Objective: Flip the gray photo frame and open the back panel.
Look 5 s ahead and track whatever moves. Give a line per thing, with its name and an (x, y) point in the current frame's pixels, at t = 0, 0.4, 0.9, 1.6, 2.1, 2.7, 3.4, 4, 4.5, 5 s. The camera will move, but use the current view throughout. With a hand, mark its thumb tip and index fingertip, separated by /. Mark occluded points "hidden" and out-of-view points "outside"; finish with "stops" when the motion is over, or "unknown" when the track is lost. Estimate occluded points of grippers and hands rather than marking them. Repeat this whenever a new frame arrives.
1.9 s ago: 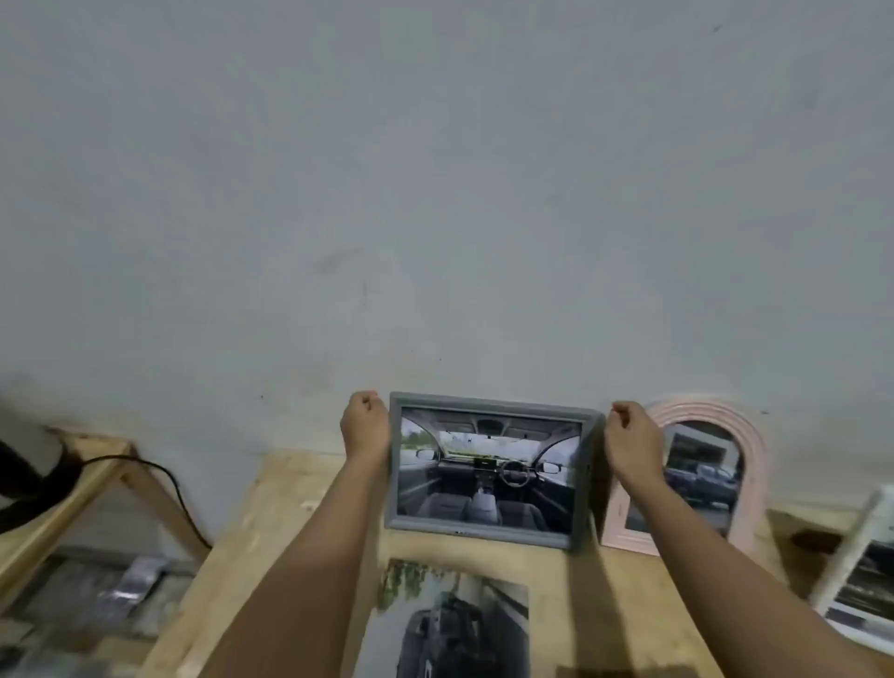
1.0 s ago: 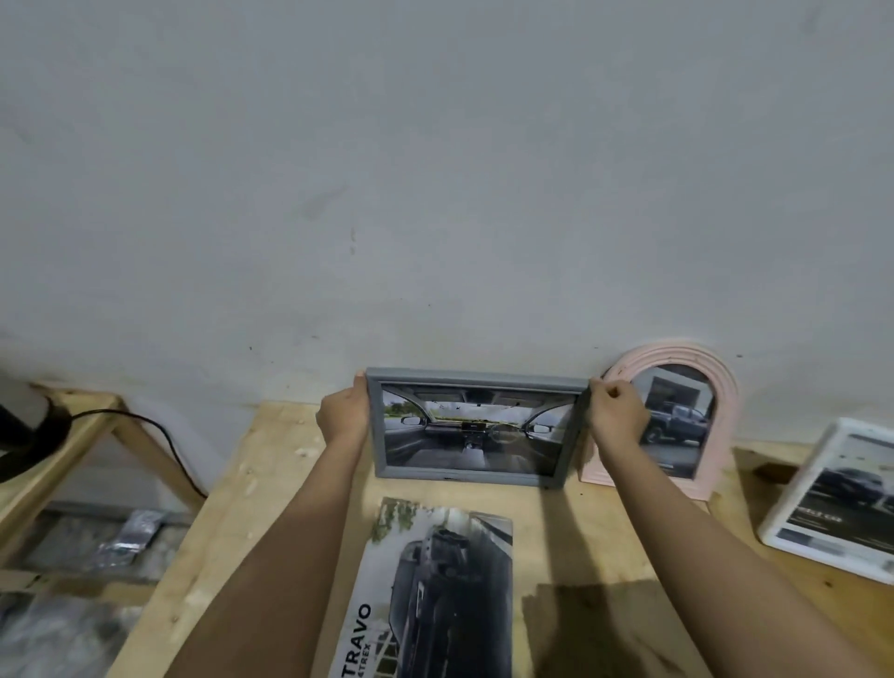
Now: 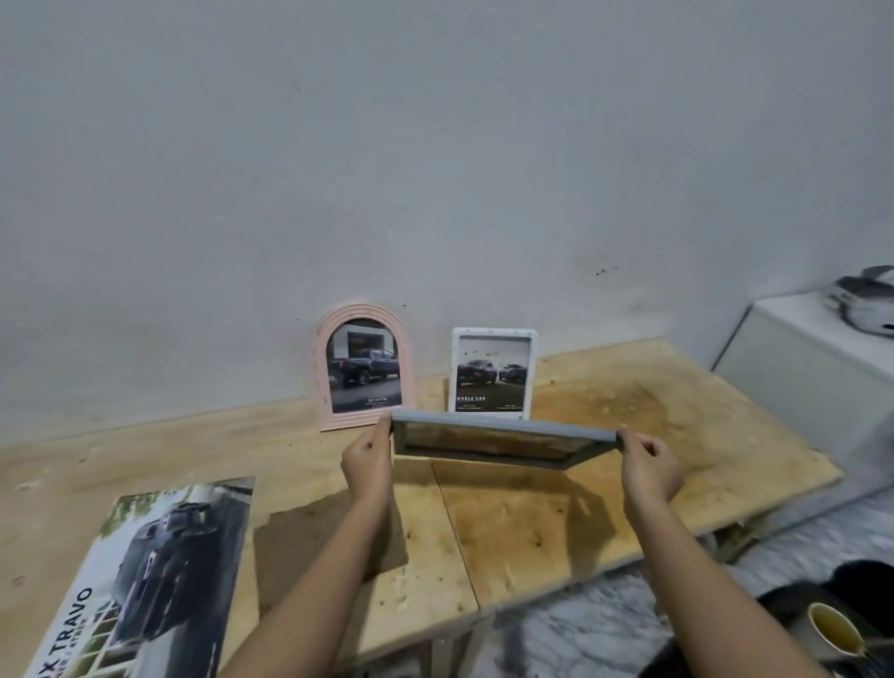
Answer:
gray photo frame: (500, 439) (528, 490) (512, 510) (513, 515) (516, 510) (514, 505) (511, 513) stops
stained brown back panel: hidden (522, 477) (509, 507) (511, 513) (513, 508) (512, 504) (513, 502) (514, 503) (513, 509) (532, 512)
purple brochure with car interior photo: (492, 445) hidden hidden hidden hidden (518, 514) stops
left hand: (387, 417)/(402, 439) (426, 498)/(442, 502) (461, 568)/(423, 532) (485, 574)/(428, 530) (484, 573)/(424, 530) (490, 569)/(423, 529) (491, 568)/(421, 531) (489, 567)/(430, 531) (484, 571)/(435, 531) (477, 567)/(435, 537)
right hand: (622, 426)/(619, 441) (652, 483)/(645, 486) (616, 544)/(613, 537) (557, 524)/(585, 543) (560, 538)/(567, 544) (554, 540)/(559, 548) (559, 527)/(561, 531) (564, 527)/(570, 528) (530, 544)/(534, 545) (585, 539)/(589, 536)

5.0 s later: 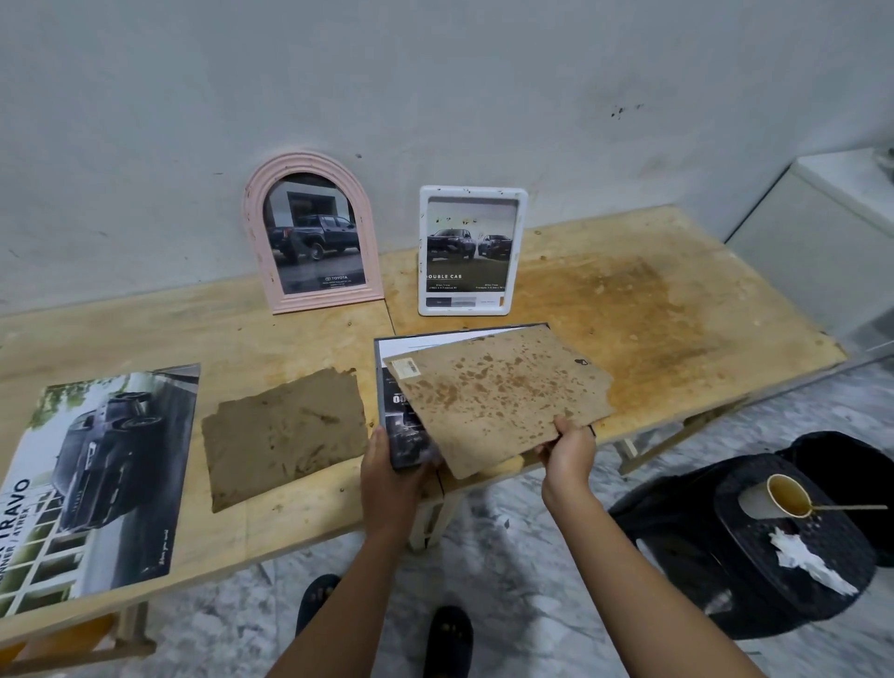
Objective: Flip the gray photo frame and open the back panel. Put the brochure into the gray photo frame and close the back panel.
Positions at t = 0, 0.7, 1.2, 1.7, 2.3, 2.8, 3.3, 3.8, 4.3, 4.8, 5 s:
stained brown back panel: (500, 396) (630, 350) (639, 319) (642, 331) stops
purple brochure with car interior photo: (472, 396) (472, 396) (472, 396) (472, 396) (468, 405) (459, 404) (471, 400) (489, 365) (444, 317) (127, 335) outside
left hand: (435, 453)/(392, 424) (435, 462)/(382, 426) (438, 463)/(384, 427) (441, 462)/(386, 428) (419, 473)/(368, 442) (410, 478)/(356, 448) (412, 472)/(356, 449) (408, 374)/(376, 338) (382, 250)/(382, 234) (3, 297)/(18, 287) outside
right hand: (554, 424)/(559, 419) (636, 400)/(645, 391) (623, 346)/(620, 343) (571, 406)/(569, 393) (540, 413)/(565, 408) (534, 395)/(550, 402) (557, 391)/(552, 386) (577, 336)/(573, 333) (544, 190)/(555, 161) (234, 259)/(238, 242) (54, 338)/(53, 336)

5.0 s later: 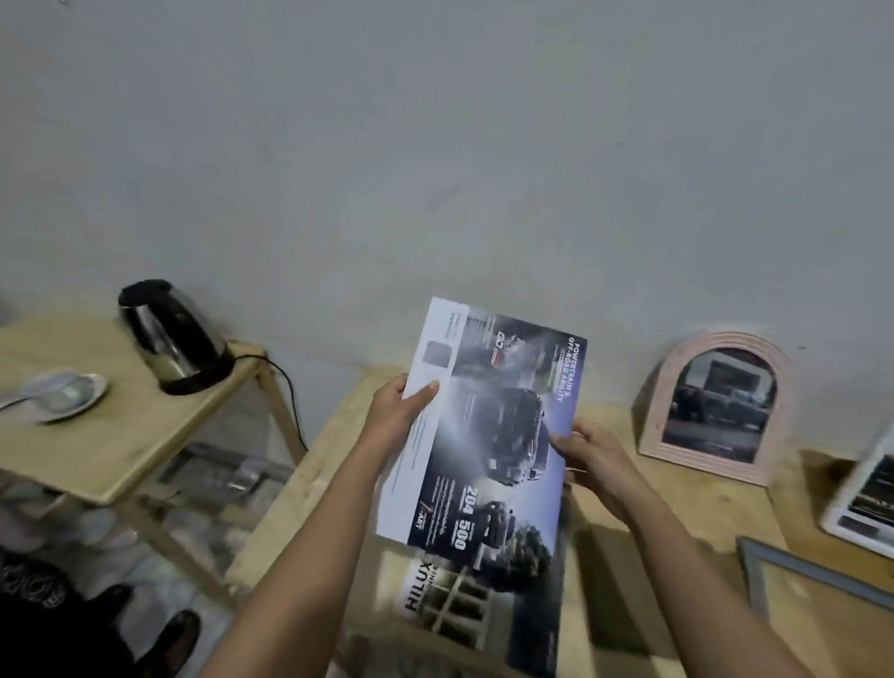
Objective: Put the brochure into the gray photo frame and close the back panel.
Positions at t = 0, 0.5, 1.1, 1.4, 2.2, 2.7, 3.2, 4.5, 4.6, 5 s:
purple brochure with car interior photo: (485, 445) (312, 507) (306, 518) stops
Hilux Travo brochure: (475, 608) (475, 608) (475, 608) (484, 563) (475, 542) (526, 458) (813, 487) (824, 670) stops
left hand: (436, 388)/(435, 385) (283, 478)/(284, 452) (345, 501)/(315, 467) (352, 506)/(336, 472) (361, 528)/(354, 496) (433, 438)/(452, 455) (736, 514)/(757, 490) outside outside outside
right hand: (548, 438)/(542, 434) (364, 494)/(378, 490) (451, 507)/(484, 506) (455, 521)/(533, 550) (505, 504)/(503, 503) (588, 437)/(583, 433) (888, 554)/(879, 542) outside outside outside

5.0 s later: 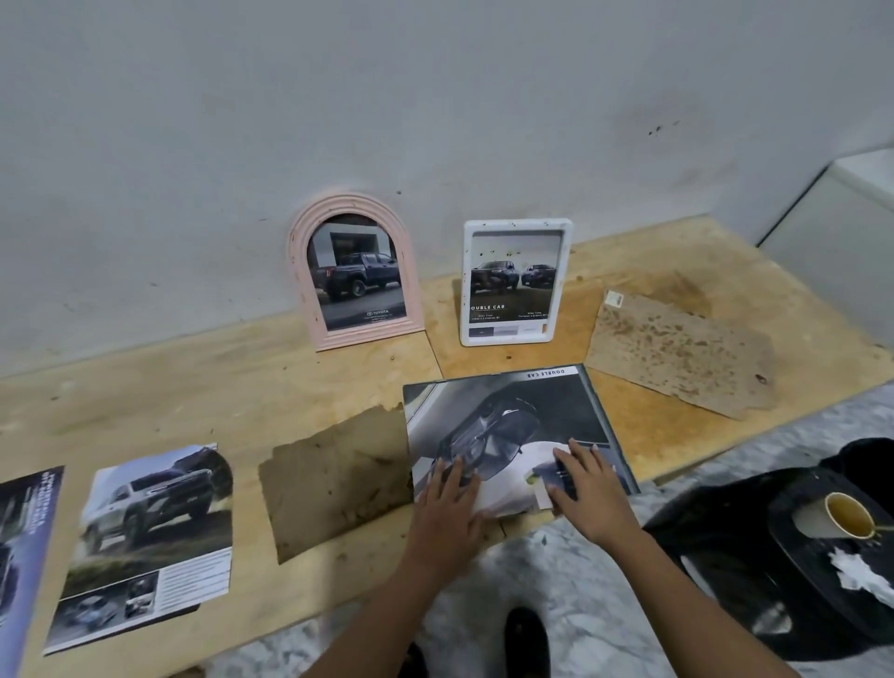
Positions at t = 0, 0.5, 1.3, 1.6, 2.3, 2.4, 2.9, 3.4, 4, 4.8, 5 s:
stained brown back panel: (680, 354) (680, 354) (680, 354) (694, 349) (730, 353) (725, 357) (593, 419) (526, 449) (521, 447) (538, 443) (539, 442)
Hilux Travo brochure: (511, 440) (611, 442) (667, 391) stops
left hand: (487, 511)/(475, 489) (497, 479)/(464, 443) (609, 361)/(591, 347) (627, 352)/(593, 346) (625, 334)/(633, 331) (623, 339)/(631, 340) (482, 442)/(491, 453) (423, 496)/(424, 487) (438, 504)/(433, 487) (484, 497)/(446, 481) (483, 495)/(448, 484)
right hand: (551, 478)/(557, 445) (570, 498)/(575, 462) (704, 389)/(697, 383) (770, 394)/(778, 395) (790, 415)/(795, 417) (790, 417)/(797, 420) (681, 437)/(683, 441) (614, 446)/(621, 433) (604, 464)/(616, 435) (596, 484)/(611, 430) (592, 483)/(611, 430)

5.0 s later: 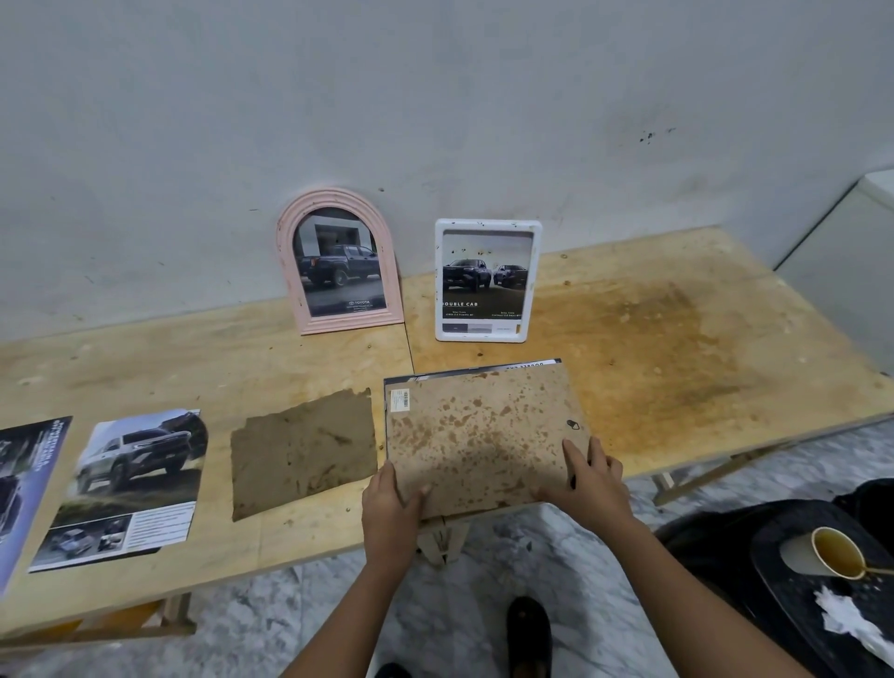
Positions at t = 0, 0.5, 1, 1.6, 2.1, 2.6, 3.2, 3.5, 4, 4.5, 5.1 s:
left hand: (427, 484)/(398, 470) (423, 485)/(394, 467) (422, 484)/(393, 465) (422, 481)/(390, 466) (445, 485)/(392, 466) (447, 486)/(390, 448) (468, 488)/(429, 419) (468, 494)/(434, 419) (455, 482)/(441, 394) (451, 475)/(443, 396) (456, 490)/(441, 402)
right hand: (533, 486)/(565, 437) (533, 496)/(574, 440) (532, 493)/(569, 435) (536, 490)/(574, 435) (545, 474)/(587, 432) (543, 481)/(577, 440) (508, 482)/(538, 416) (517, 479)/(536, 414) (513, 456)/(526, 372) (514, 454)/(524, 372) (508, 455)/(523, 386)

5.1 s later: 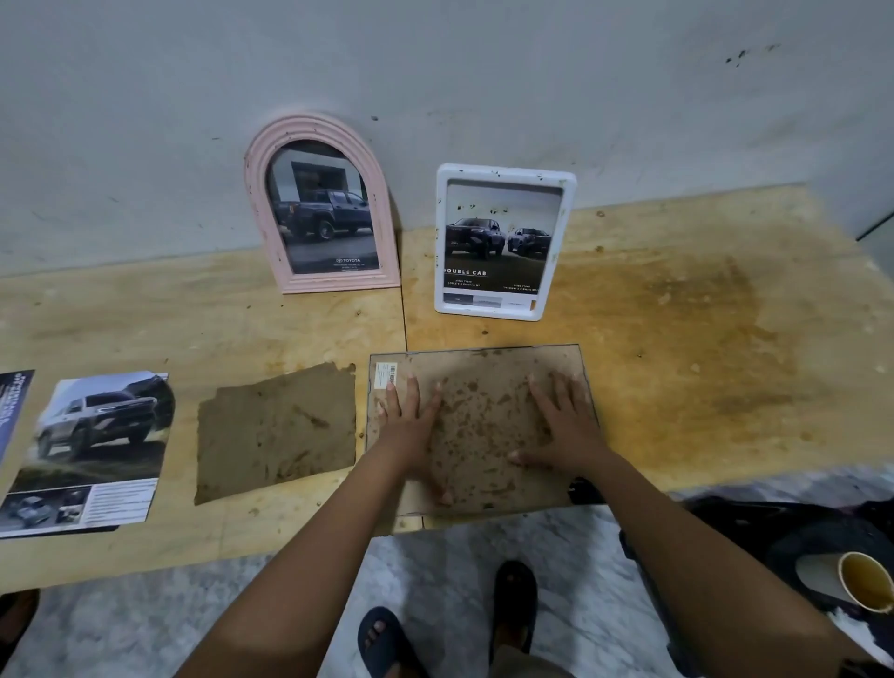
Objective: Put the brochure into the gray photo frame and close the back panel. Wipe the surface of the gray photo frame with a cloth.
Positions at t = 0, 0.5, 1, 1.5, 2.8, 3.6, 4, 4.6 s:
gray photo frame: (483, 429) (487, 432) (495, 391) (501, 404) (491, 421) (486, 462) stops
stained brown back panel: (482, 429) (487, 432) (495, 390) hidden hidden hidden hidden hidden
Hilux Travo brochure: hidden hidden hidden (498, 403) (491, 421) (485, 455) stops
brown cloth: (277, 432) (277, 432) (277, 432) (277, 432) (272, 427) (323, 401) (398, 338) (422, 331)
left hand: (443, 488)/(435, 383) (401, 447)/(388, 412) (394, 396)/(366, 361) (340, 431)/(353, 399) (331, 461)/(325, 432) (270, 372)/(288, 373) (339, 261)/(368, 275) (346, 221)/(372, 230)
right hand: (506, 455)/(534, 373) (564, 448)/(590, 407) (589, 396)/(621, 362) (653, 415)/(635, 401) (620, 472)/(618, 452) (589, 438)/(592, 415) (411, 362)/(439, 310) (454, 321)/(436, 297)

